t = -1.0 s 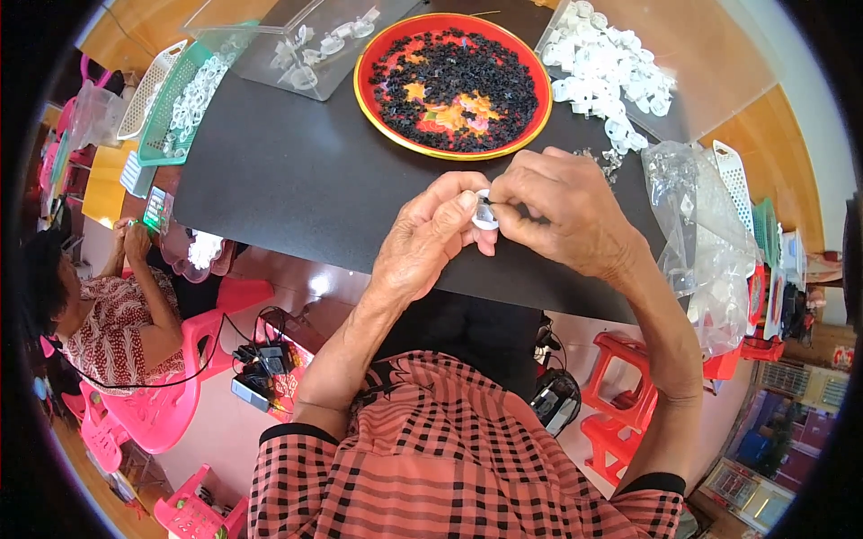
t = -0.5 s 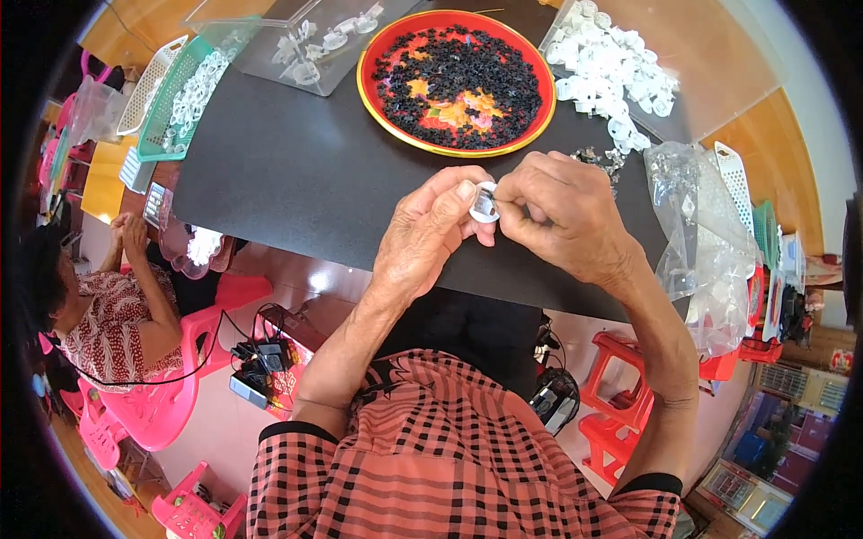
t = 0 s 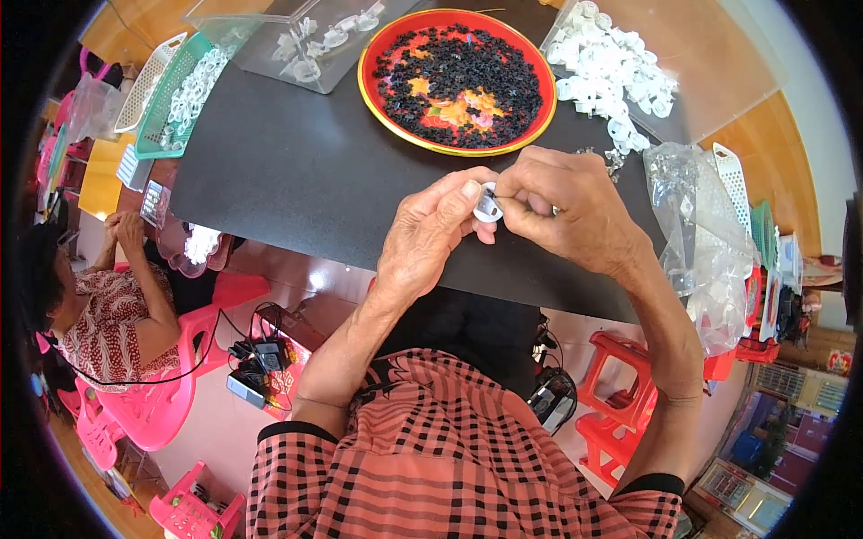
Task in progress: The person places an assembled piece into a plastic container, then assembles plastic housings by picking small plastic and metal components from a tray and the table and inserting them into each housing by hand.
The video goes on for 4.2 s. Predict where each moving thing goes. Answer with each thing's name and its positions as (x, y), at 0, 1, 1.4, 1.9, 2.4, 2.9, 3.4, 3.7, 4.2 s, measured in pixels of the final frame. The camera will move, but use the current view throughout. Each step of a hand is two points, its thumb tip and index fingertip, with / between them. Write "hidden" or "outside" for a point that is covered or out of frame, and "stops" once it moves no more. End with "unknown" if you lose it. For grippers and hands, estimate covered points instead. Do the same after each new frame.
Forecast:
left hand: (472, 184)/(501, 181) (475, 185)/(504, 185) (477, 187)/(505, 184) (470, 179)/(502, 185) (468, 181)/(499, 180) (483, 199)/(496, 185) stops
right hand: (513, 204)/(515, 196) (512, 202)/(518, 193) (509, 196)/(520, 195) (501, 192)/(509, 185) (508, 196)/(505, 183) (511, 203)/(515, 193) (520, 205)/(521, 198) (519, 201)/(521, 195) (511, 202)/(517, 196)

